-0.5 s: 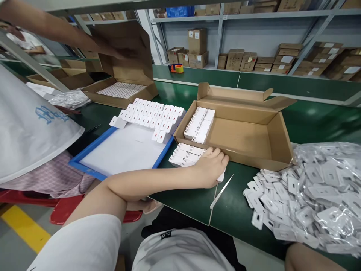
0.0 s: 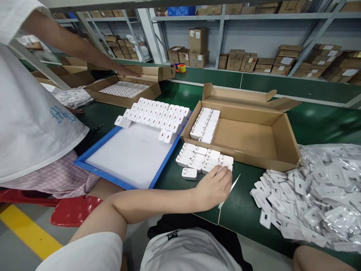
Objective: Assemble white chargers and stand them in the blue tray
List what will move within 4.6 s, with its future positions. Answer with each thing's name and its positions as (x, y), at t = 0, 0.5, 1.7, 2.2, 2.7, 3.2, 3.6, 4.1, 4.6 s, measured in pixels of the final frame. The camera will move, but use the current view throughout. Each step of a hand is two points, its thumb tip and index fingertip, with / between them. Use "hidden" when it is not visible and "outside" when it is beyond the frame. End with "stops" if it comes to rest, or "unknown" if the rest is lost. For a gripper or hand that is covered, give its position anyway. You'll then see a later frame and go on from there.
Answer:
white charger body: (221, 203) (229, 176) (229, 173) (226, 169) (223, 172) (218, 175) (219, 173) (218, 171) (220, 176)
white charger end cap: hidden hidden hidden hidden hidden hidden hidden (254, 189) (238, 193)
left hand: (226, 184)/(232, 177) (230, 169)/(228, 165) (223, 184)/(224, 170) (222, 176)/(224, 167) (220, 180)/(228, 166) (223, 185)/(232, 172) (223, 172)/(232, 175) (217, 161)/(231, 172) (220, 167)/(233, 180)

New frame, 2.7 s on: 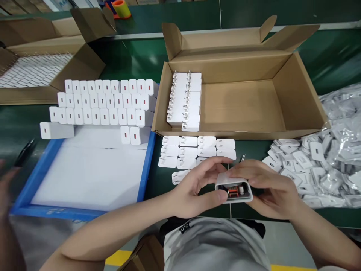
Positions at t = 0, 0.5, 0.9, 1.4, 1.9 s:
white charger body: (234, 188) (227, 197) (226, 185) (224, 183) (229, 192)
white charger end cap: hidden hidden hidden (270, 177) (253, 193)
left hand: (230, 197)/(236, 165) (236, 203)/(243, 172) (233, 183)/(241, 172) (218, 167)/(240, 170) (225, 174)/(245, 179)
right hand: (243, 191)/(243, 186) (240, 203)/(238, 195) (274, 173)/(282, 169) (268, 179)/(273, 172) (246, 201)/(249, 199)

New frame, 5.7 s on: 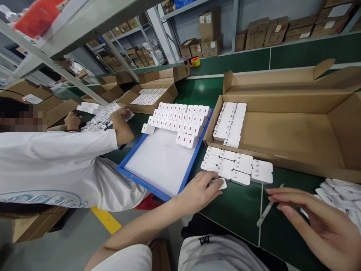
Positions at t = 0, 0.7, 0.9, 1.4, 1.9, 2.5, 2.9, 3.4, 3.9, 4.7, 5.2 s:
white charger body: (219, 184) (266, 204) (262, 203) (255, 192) (258, 189) (255, 185) (257, 186) (253, 185) (251, 185) (252, 182) (250, 182)
metal tweezers: (269, 205) (269, 205) (269, 205) (269, 205) (269, 205) (269, 205) (269, 205) (283, 191) (311, 209) (300, 242) hidden
left hand: (220, 192)/(223, 184) (264, 195)/(260, 213) (260, 211)/(260, 215) (254, 196)/(262, 203) (255, 194)/(264, 199) (256, 191)/(262, 196) (252, 187)/(263, 203) (246, 186)/(262, 206) (246, 188)/(262, 206) (248, 183)/(260, 200) (248, 182)/(260, 200)
right hand: (282, 210)/(276, 201) (273, 212)/(265, 191) (270, 209)/(258, 187) (269, 216)/(256, 188) (272, 211)/(261, 196) (269, 206)/(260, 195) (278, 205)/(274, 191) (283, 210)/(272, 210) (325, 200)/(324, 194) (290, 221)/(276, 222) unknown

